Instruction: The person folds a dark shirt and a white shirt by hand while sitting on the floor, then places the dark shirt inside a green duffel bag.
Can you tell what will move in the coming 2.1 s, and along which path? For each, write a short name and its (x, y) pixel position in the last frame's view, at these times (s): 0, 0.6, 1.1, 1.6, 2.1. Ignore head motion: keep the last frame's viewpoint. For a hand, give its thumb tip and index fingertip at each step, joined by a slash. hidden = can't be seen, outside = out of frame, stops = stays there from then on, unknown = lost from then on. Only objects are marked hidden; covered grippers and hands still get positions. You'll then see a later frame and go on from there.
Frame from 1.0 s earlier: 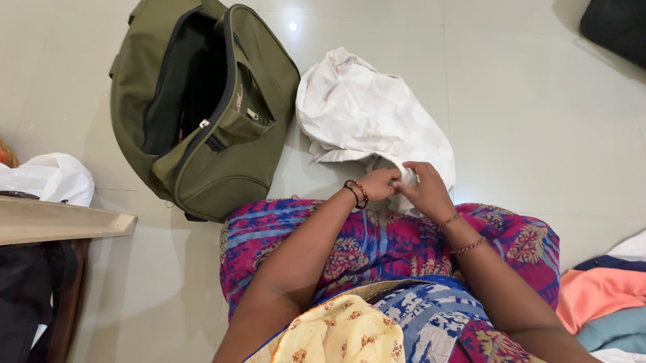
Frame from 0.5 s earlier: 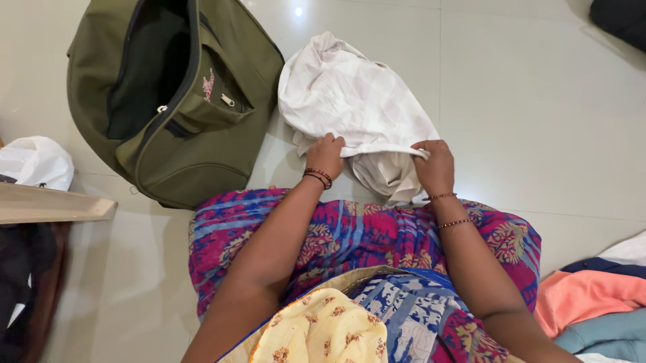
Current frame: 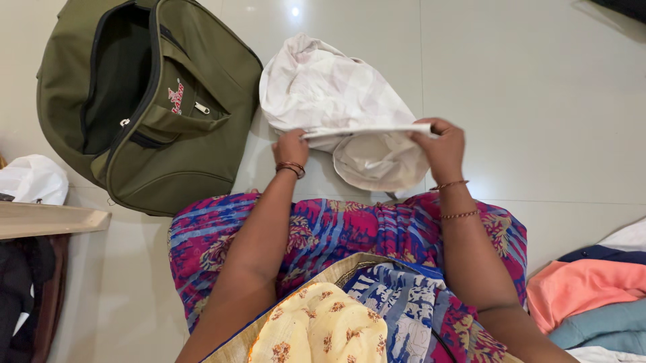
white shirt: (341, 113) (338, 143) (341, 158) (329, 143) (330, 145)
left hand: (303, 140)/(304, 135) (233, 160)/(216, 162) (277, 127)/(266, 121) (347, 158)/(348, 154) (354, 149)/(360, 146)
right hand: (408, 135)/(413, 128) (456, 121)/(454, 121) (433, 119)/(433, 119) (364, 158)/(369, 153) (361, 149)/(371, 154)

